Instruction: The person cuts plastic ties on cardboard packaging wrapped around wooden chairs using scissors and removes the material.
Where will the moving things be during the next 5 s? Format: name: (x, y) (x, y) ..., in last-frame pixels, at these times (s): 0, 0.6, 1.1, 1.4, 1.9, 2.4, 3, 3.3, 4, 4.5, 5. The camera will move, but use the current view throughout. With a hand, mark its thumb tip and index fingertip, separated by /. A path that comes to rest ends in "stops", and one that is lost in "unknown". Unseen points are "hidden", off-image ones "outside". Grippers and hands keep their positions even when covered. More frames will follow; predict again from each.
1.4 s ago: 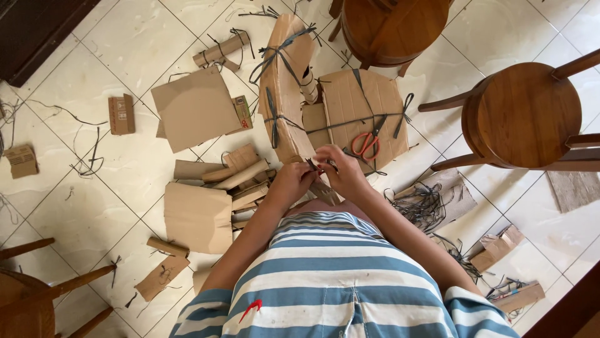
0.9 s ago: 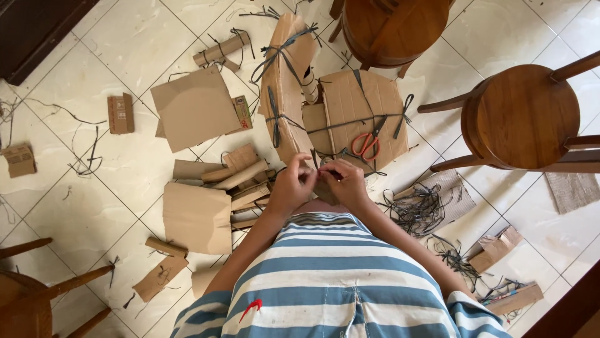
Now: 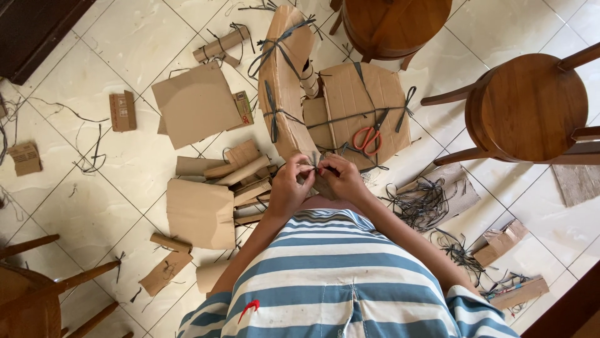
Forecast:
cardboard-wrapped chair: (323, 107) (323, 107) (323, 107) (323, 107) (328, 107) (327, 108) (308, 98) (297, 93) (289, 79) (292, 78) (286, 68)
left hand: (314, 172)/(309, 157) (315, 177)/(314, 175) (316, 182)/(313, 181) (317, 185)/(313, 183) (299, 178)/(281, 162) (316, 187)/(313, 168) (292, 170)/(275, 147) (275, 154)/(260, 137) (272, 125)/(258, 112) (268, 119)/(247, 113) (268, 125)/(241, 128)
right hand: (320, 173)/(318, 170) (322, 180)/(321, 174) (329, 165)/(329, 158) (319, 167)/(321, 160) (324, 178)/(322, 163) (324, 191)/(319, 163) (291, 171)/(289, 149) (274, 157)/(269, 136) (276, 132)/(272, 106) (270, 142)/(267, 105) (317, 152)/(306, 140)

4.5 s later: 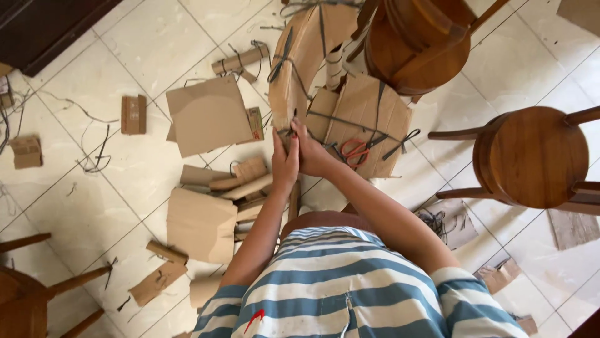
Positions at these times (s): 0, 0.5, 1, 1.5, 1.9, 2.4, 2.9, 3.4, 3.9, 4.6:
cardboard-wrapped chair: (326, 101) (319, 90) (301, 77) (321, 69) (319, 51) (307, 68) (299, 70) (290, 65) (269, 75) (251, 47)
red-handled scissors: (360, 149) (360, 149) (360, 149) (342, 138) (341, 133) (333, 102) (325, 87) (333, 66) (306, 60) (297, 44)
left hand: (297, 137)/(273, 128) (292, 142)/(264, 141) (265, 131)/(246, 137) (272, 122)/(244, 124) (273, 126)/(248, 124) (264, 120)/(246, 109) (260, 123)/(250, 105) (239, 131)/(229, 113) (238, 133)/(220, 117) (216, 98)/(193, 84)
right hand: (293, 159)/(294, 122) (335, 172)/(325, 159) (348, 153)/(344, 151) (343, 160)/(345, 158) (342, 151)/(343, 161) (328, 146)/(333, 139) (322, 127)/(325, 135) (328, 113)/(325, 116) (319, 109)/(316, 113) (315, 96)/(312, 104)

